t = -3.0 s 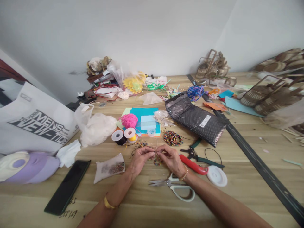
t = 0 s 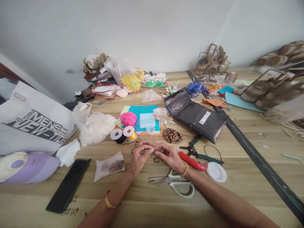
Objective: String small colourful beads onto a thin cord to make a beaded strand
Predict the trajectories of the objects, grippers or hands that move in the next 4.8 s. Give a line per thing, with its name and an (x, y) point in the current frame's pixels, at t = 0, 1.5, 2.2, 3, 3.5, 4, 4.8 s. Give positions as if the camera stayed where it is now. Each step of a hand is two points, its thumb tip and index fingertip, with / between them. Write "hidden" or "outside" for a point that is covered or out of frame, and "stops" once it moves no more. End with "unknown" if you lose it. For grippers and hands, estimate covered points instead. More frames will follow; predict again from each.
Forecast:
left hand: (153, 150)/(153, 151) (150, 155)/(152, 158) (149, 151)/(151, 151) (149, 149)/(150, 148) (150, 148)/(151, 148) (149, 149)/(149, 148) (146, 156)/(148, 160)
right hand: (155, 153)/(154, 152) (165, 140)/(165, 143) (164, 140)/(164, 144) (161, 145)/(161, 148) (162, 142)/(164, 145) stops

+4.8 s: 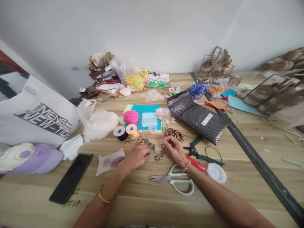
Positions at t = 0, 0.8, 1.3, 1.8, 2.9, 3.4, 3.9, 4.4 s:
left hand: (147, 153)/(149, 157) (144, 149)/(144, 151) (142, 156)/(140, 152) (142, 151)/(142, 152) (150, 142)/(150, 145) (154, 142)/(153, 143) (156, 147)/(155, 149) (156, 149)/(155, 150)
right hand: (164, 141)/(164, 144) (164, 141)/(164, 144) (164, 141)/(164, 145) (164, 141)/(164, 144) (164, 142)/(164, 145) (163, 141)/(163, 145) (160, 151)/(158, 152) (160, 152)/(159, 154)

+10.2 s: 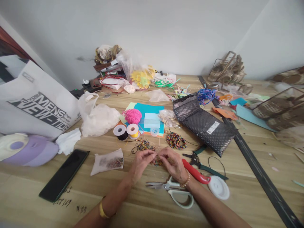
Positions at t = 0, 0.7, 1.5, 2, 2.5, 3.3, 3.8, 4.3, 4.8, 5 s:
white-handled scissors: (171, 190) (171, 190) (171, 190) (171, 190) (170, 190) (174, 171) (170, 167) (170, 168) (170, 169) (173, 171)
left hand: (157, 156)/(157, 157) (153, 150)/(152, 151) (165, 150)/(163, 156) (162, 150)/(162, 153) (162, 150)/(161, 154) (162, 151)/(162, 155) (164, 154)/(166, 157) stops
right hand: (161, 157)/(159, 159) (162, 152)/(160, 155) (165, 148)/(165, 151) (179, 193)/(166, 179) (180, 197)/(167, 185) (170, 177)/(172, 159) (166, 173)/(167, 159) (165, 172)/(166, 161) (165, 171)/(165, 162) (169, 170)/(168, 160)

